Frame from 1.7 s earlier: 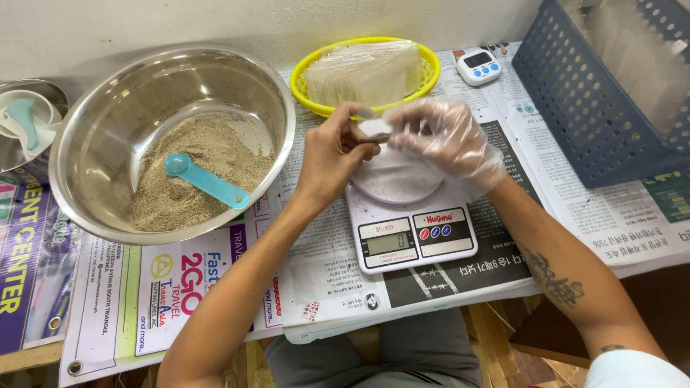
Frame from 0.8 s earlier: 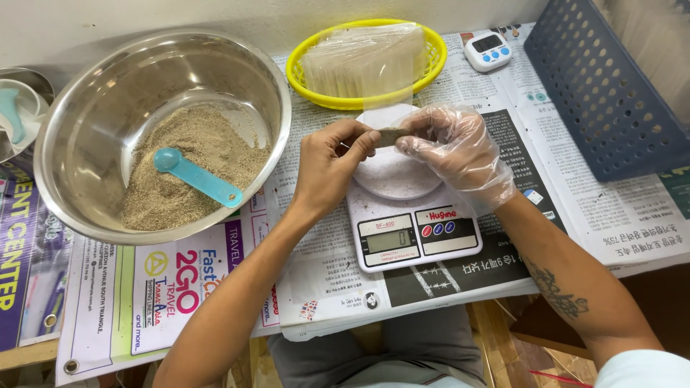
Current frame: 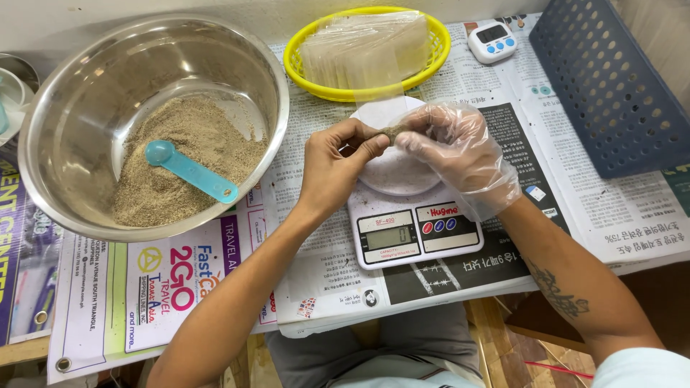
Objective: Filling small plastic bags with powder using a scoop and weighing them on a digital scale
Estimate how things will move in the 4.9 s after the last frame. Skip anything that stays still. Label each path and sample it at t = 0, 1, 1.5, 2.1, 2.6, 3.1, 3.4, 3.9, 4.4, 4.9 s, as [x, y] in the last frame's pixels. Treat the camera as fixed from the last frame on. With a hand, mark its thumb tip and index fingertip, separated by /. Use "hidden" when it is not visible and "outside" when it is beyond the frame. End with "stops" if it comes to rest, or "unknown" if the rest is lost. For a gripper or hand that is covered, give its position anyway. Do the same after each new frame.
small clear plastic bag of powder: [383, 116] [389, 115] [400, 130] [398, 144] [395, 143] [395, 143] [395, 143] [393, 143] [389, 147] [216, 125]
left hand: [391, 136]/[385, 139] [378, 126]/[385, 134] [393, 144]/[387, 146] [380, 143]/[369, 122] [375, 134]/[363, 115] [372, 129]/[360, 114] [378, 134]/[357, 113] [382, 133]/[354, 109] [382, 123]/[377, 123] [257, 81]/[249, 85]
right hand: [394, 137]/[396, 130] [408, 117]/[405, 120] [413, 126]/[416, 95] [414, 153]/[413, 107] [426, 116]/[427, 97] [431, 104]/[427, 112] [429, 114]/[423, 115] [432, 113]/[424, 117] [400, 135]/[404, 121] [350, 124]/[351, 110]

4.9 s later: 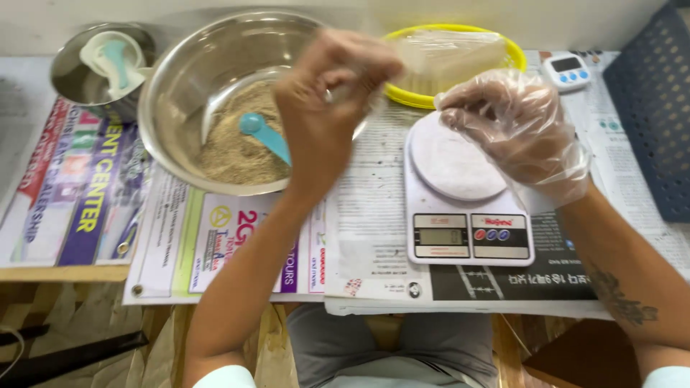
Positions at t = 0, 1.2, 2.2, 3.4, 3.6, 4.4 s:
small clear plastic bag of powder: [356, 92] [201, 76] [208, 75] [147, 70] [163, 73] [400, 93]
light blue measuring scoop: [267, 136] [293, 80] [309, 49] [274, 107] [270, 137] [281, 147]
left hand: [391, 63]/[386, 65] [228, 91]/[202, 58] [235, 95]/[209, 61] [143, 54]/[189, 45] [148, 49]/[199, 43] [414, 75]/[418, 53]
right hand: [439, 118]/[443, 106] [304, 77]/[295, 61] [332, 30]/[321, 32] [286, 101]/[282, 86] [320, 126]/[299, 147] [400, 116]/[400, 110]

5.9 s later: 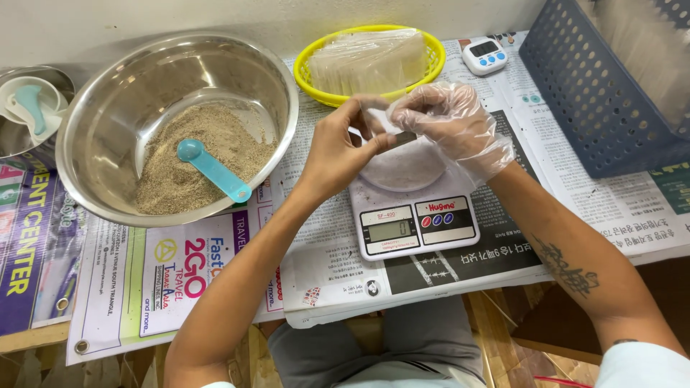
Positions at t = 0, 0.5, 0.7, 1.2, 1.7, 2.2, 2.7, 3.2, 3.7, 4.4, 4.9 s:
small clear plastic bag of powder: [388, 127] [384, 134] [407, 121] [394, 114] [397, 119] [402, 127] [403, 144] [394, 147] [395, 146] stops
left hand: [399, 138]/[388, 107] [380, 89]/[376, 84] [400, 132]/[392, 117] [408, 138]/[398, 129] [401, 137]/[394, 139] [396, 139]/[392, 149] [390, 140]/[379, 126] [378, 137]/[365, 114] [385, 149]/[383, 143] [356, 114]/[353, 99] [337, 105]/[340, 98]
right hand: [387, 118]/[388, 112] [385, 134]/[388, 135] [415, 101]/[417, 102] [408, 135]/[409, 123] [407, 130]/[406, 117] [412, 133]/[415, 110] [418, 147]/[416, 122] [425, 110]/[430, 103] [456, 71]/[451, 88] [445, 83]/[446, 108] [443, 84]/[448, 117]

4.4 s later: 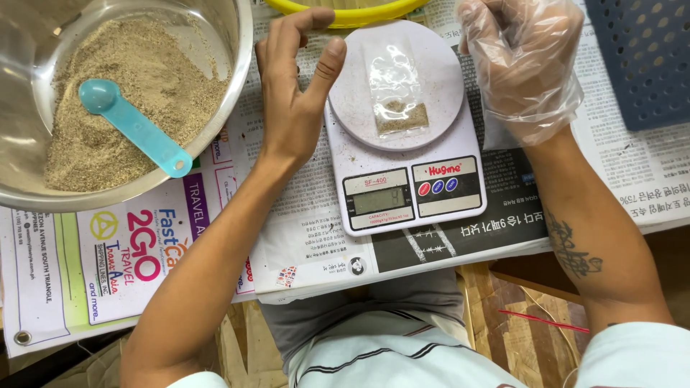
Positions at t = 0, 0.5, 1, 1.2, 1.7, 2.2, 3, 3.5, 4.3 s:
small clear plastic bag of powder: [396, 88] [396, 88] [396, 88] [396, 88] [396, 88] [398, 90] [337, 91] [402, 67] [396, 83]
left hand: [336, 46]/[332, 19] [306, 30]/[312, 17] [322, 38]/[323, 24] [323, 39]/[324, 26] [354, 49]/[329, 22] [385, 70]/[343, 19] [328, 73]/[323, 54] [413, 39]/[398, 51] [368, 38]/[348, 6]
right hand: outside/[468, 35] outside/[469, 50] outside/[468, 47] outside/[466, 43] outside/[464, 44] outside/[466, 29] [458, 3]/[453, 32] [421, 60]/[422, 32] [422, 68]/[428, 34]

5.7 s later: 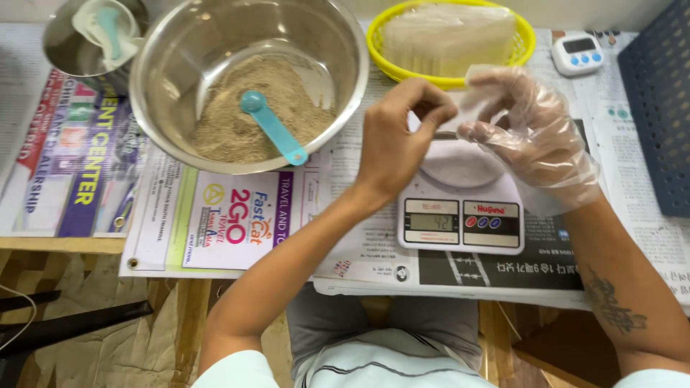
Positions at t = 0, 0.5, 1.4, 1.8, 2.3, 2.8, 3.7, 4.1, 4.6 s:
small clear plastic bag of powder: [453, 116] [310, 79] [172, 18] [178, 33] [180, 38] [184, 34] [187, 36] [197, 41] [198, 43]
light blue measuring scoop: [273, 127] [273, 127] [278, 97] [280, 61] [289, 73] [291, 13] [289, 63] [293, 65] [283, 78]
left hand: [454, 111]/[447, 111] [310, 29]/[345, 6] [215, 41]/[179, 20] [224, 55]/[188, 27] [222, 59]/[186, 34] [228, 63]/[190, 34] [214, 63]/[186, 31] [217, 69]/[196, 36] [217, 73]/[198, 38]
right hand: [462, 128]/[474, 87] [339, 69]/[333, 58] [284, 87]/[302, 94] [298, 48]/[284, 43] [309, 65]/[290, 57] outside [302, 50]/[290, 50] [313, 51]/[302, 54] [297, 64]/[289, 65]

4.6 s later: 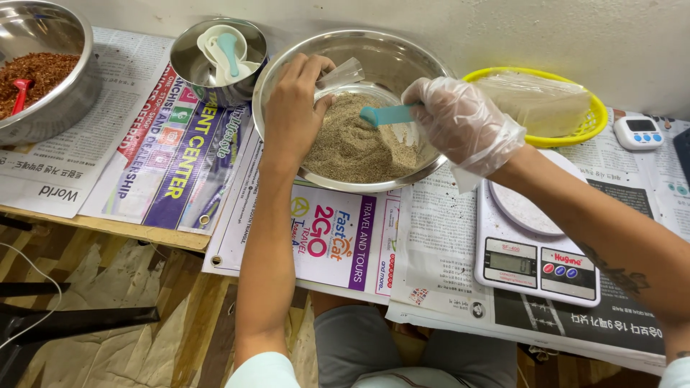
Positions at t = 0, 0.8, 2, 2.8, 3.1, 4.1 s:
small clear plastic bag of powder: [339, 75] [325, 79] [535, 120] [561, 166] stops
light blue measuring scoop: [391, 114] [370, 58] [383, 154] stops
left hand: [335, 102]/[333, 71] [350, 99]/[338, 74] [556, 144]/[550, 97] [558, 185]/[562, 140] [553, 193]/[554, 149] [552, 192]/[557, 153]
right hand: [417, 105]/[409, 105] [408, 53]/[407, 48] [534, 147]/[538, 142] [566, 163]/[570, 156] [583, 148]/[582, 155] [565, 183]/[564, 177]

